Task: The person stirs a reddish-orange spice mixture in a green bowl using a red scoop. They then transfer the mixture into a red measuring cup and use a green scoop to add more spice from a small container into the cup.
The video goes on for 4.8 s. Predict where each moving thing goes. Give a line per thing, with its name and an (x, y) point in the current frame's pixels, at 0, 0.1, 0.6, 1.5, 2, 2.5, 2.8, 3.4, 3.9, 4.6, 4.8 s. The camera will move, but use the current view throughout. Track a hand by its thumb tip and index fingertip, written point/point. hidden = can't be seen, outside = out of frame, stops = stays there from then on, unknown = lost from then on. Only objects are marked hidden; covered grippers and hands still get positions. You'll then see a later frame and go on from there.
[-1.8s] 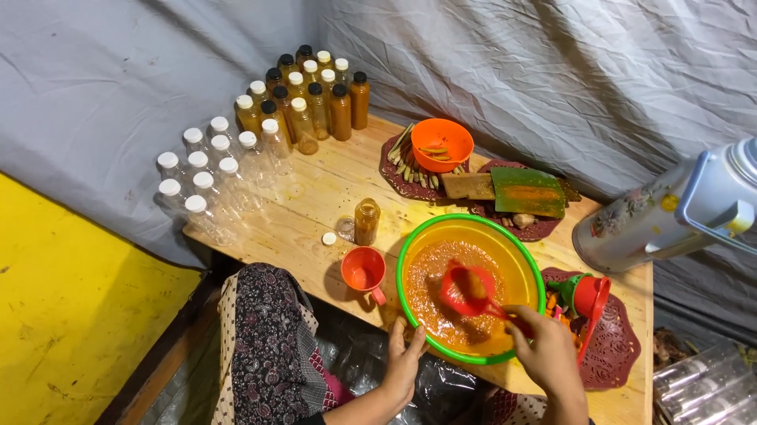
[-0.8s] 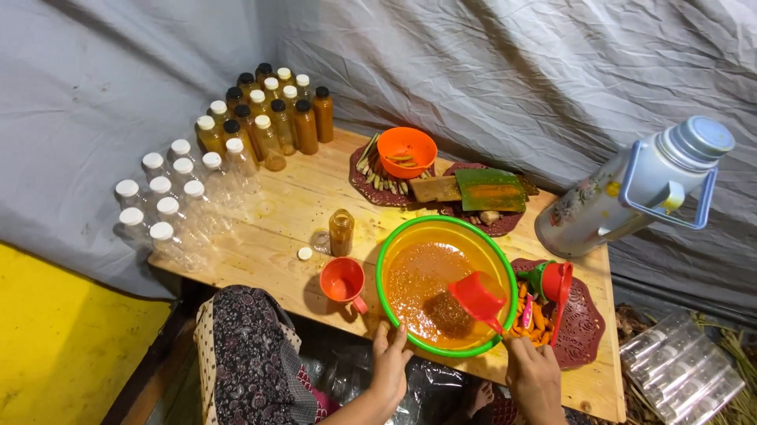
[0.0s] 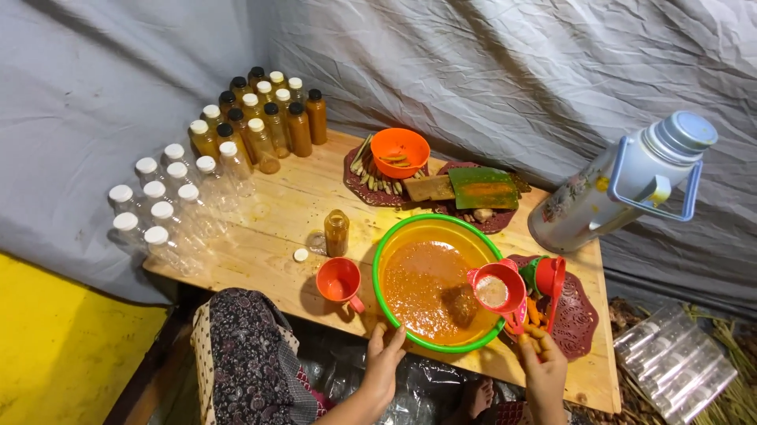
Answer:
small red plastic strainer: (499, 290) (532, 285) (587, 310) (578, 306) stops
red measuring cup: (338, 281) (338, 281) (338, 281) (338, 281) (338, 281) (327, 286) (328, 287) (431, 263) (387, 235) stops
left hand: (403, 330)/(396, 325) (401, 340)/(397, 334) (400, 378)/(402, 373) (348, 320)/(341, 304) (366, 315)/(363, 300) (340, 319)/(343, 306) (336, 322)/(345, 319) (399, 281)/(398, 285) (368, 266)/(378, 256) (365, 268)/(376, 269) (366, 267)/(376, 269)
right hand: (522, 340)/(521, 328) (546, 341)/(548, 328) (589, 343)/(586, 337) (544, 319)/(565, 309) (527, 324)/(547, 318) (543, 329)/(559, 323) (569, 329)/(586, 325) (573, 304)/(583, 301) (564, 308)/(572, 308) (543, 312)/(561, 318) (540, 306)/(560, 301)

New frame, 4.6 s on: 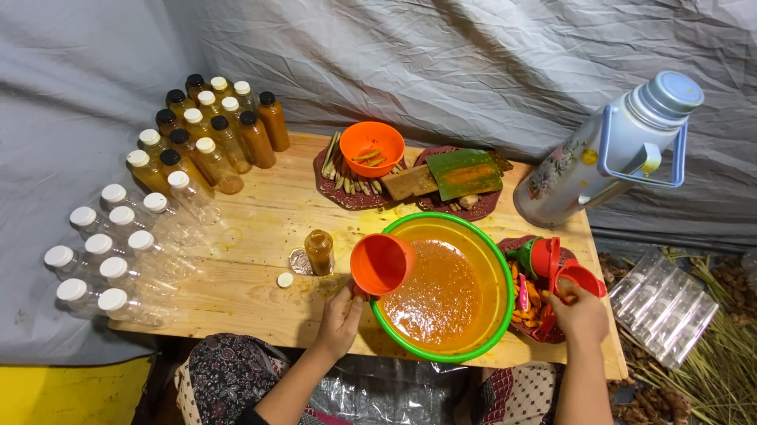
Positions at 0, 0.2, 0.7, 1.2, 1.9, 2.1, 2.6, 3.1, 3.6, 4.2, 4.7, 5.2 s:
red plastic strainer with long handle: (545, 260) (544, 257) (544, 251) (446, 264) (398, 279) (418, 277) (437, 289) (429, 285) (421, 274) (406, 258) (410, 260) (413, 267)
red measuring cup: (380, 264) (378, 263) (384, 270) (405, 277) (396, 282) hidden hidden hidden hidden hidden hidden hidden
left hand: (363, 296)/(374, 292) (363, 295)/(374, 293) (368, 299)/(380, 294) (385, 302)/(381, 306) (383, 306)/(387, 317) (379, 298)/(377, 313) (396, 303)/(393, 317) (393, 305)/(398, 311) (390, 305)/(402, 306) (379, 296)/(392, 293) (380, 295)/(388, 298) (378, 298)/(383, 306)
right hand: (545, 293)/(562, 295) (542, 288)/(560, 280) (549, 273)/(555, 267) (457, 301)/(457, 289) (384, 296)/(394, 265) (468, 286)/(478, 264) (424, 344)/(478, 266) (405, 317)/(451, 268) (492, 344)/(525, 337) (465, 348)/(462, 344) (543, 279)/(550, 269) (549, 258)/(552, 250)

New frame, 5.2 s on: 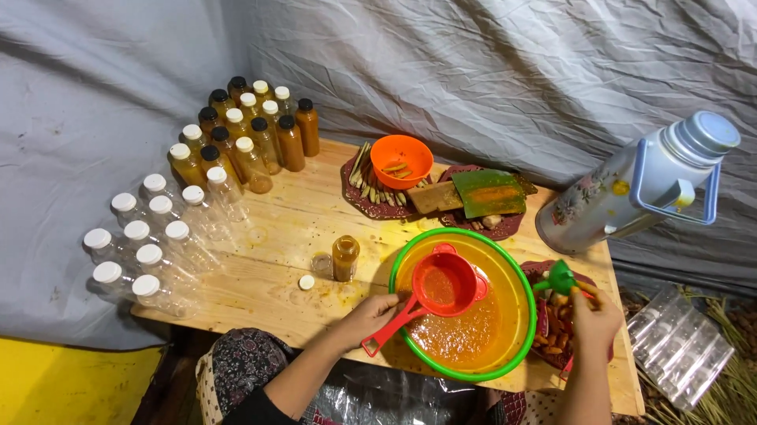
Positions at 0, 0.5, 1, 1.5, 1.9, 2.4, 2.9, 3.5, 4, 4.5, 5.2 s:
red plastic strainer with long handle: (445, 284) (441, 274) (444, 272) (446, 271) (444, 268) (449, 270) (446, 270) (438, 271) (440, 274) (446, 277) (446, 277)
green plastic funnel: (558, 279) (527, 280) (478, 305) (473, 309) (467, 306) (469, 306) (472, 309) (485, 292) (468, 303) (463, 314) (480, 286)
left hand: (404, 311)/(408, 320) (405, 302)/(415, 301) (408, 300)/(409, 310) (403, 298)/(406, 305) (402, 298)/(406, 302) (407, 288)/(399, 309) (403, 289)/(397, 313) (394, 295)/(399, 298) (395, 296)/(398, 302) (399, 298)/(396, 308) (401, 294)/(389, 316)
right hand: (575, 292)/(579, 284) (533, 300)/(540, 286) (494, 297)/(490, 287) (490, 295)/(492, 284) (480, 306)/(487, 296) (474, 299)/(475, 298) (481, 304)/(483, 299) (508, 292)/(509, 287) (478, 304)/(485, 304) (465, 327)/(468, 316) (465, 299)/(468, 291)

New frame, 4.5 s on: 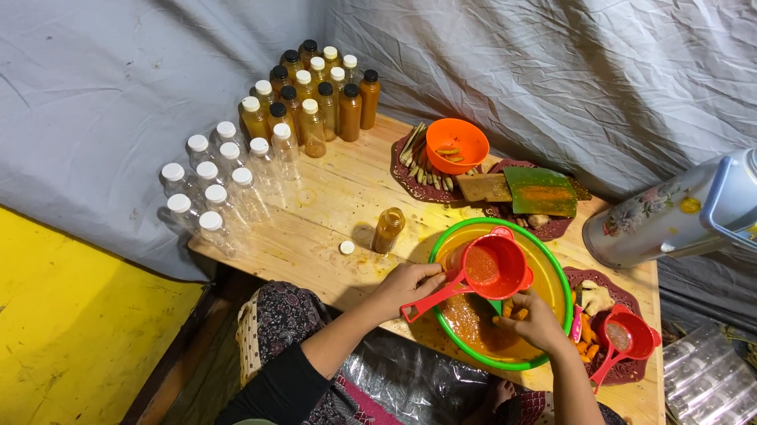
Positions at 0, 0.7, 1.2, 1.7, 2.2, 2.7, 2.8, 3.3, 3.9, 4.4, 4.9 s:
green plastic funnel: (503, 307) (525, 282) (541, 264) (563, 243) (515, 261) (543, 274) (531, 287) (542, 280) (555, 270) (552, 249) (535, 255)
right hand: (498, 322)/(502, 313) (499, 296)/(503, 289) (563, 275)/(560, 280) (595, 262)/(587, 263) (521, 295)/(537, 288) (535, 285)/(553, 264) (521, 291)/(536, 270) (495, 296)/(501, 288) (577, 278)/(573, 278) (575, 271)/(580, 245) (532, 280)/(558, 250)

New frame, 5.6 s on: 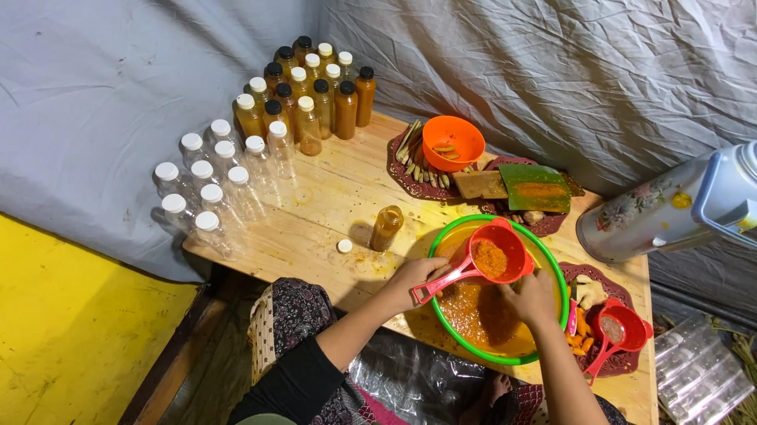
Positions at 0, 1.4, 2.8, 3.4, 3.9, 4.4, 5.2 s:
green plastic funnel: hidden (560, 245) (520, 278) (488, 293) (551, 258) (530, 253) (526, 276)
left hand: (453, 264)/(437, 286) (451, 274)/(439, 283) (440, 285)/(441, 287) (446, 278)/(450, 279) (444, 282)/(444, 284) (447, 287)/(440, 291) (444, 283)/(450, 284)
right hand: (500, 283)/(515, 275) (589, 256)/(574, 244) (507, 285)/(526, 264) (508, 284)/(500, 269) (576, 266)/(564, 256) (529, 282)/(549, 249) (513, 287)/(532, 262)

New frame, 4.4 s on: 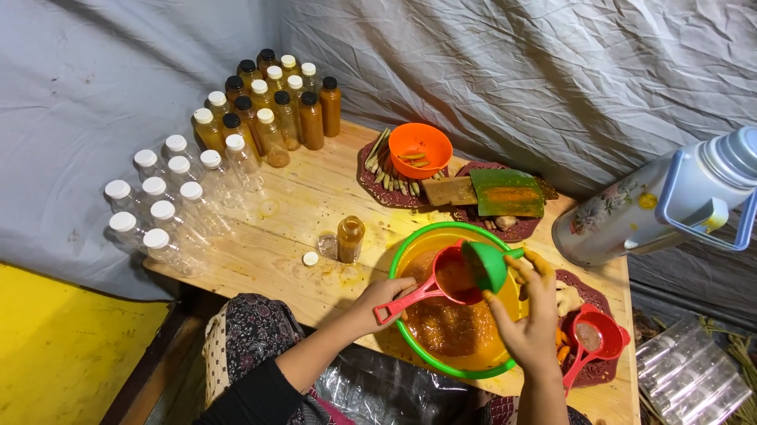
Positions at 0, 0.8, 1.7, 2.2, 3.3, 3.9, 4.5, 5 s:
red plastic strainer with long handle: (457, 275) (457, 269) (442, 248) (451, 267) (427, 257) (372, 273) stops
green plastic funnel: (487, 264) (496, 286) (458, 300) (527, 262) (493, 260) (479, 272) (477, 275) (475, 276)
left hand: (410, 301)/(402, 305) (407, 297)/(413, 298) (397, 288)/(407, 280) (409, 289)/(396, 300) (381, 277)/(390, 284) (350, 310)/(357, 313) (348, 314)/(355, 313) (353, 321)/(358, 319)
right hand: (487, 295)/(507, 260) (483, 297)/(503, 271) (483, 301)/(474, 285) (552, 278)/(540, 257) (510, 272)/(518, 256) (494, 283)/(502, 265) (493, 286)/(498, 267) (491, 286)/(497, 269)

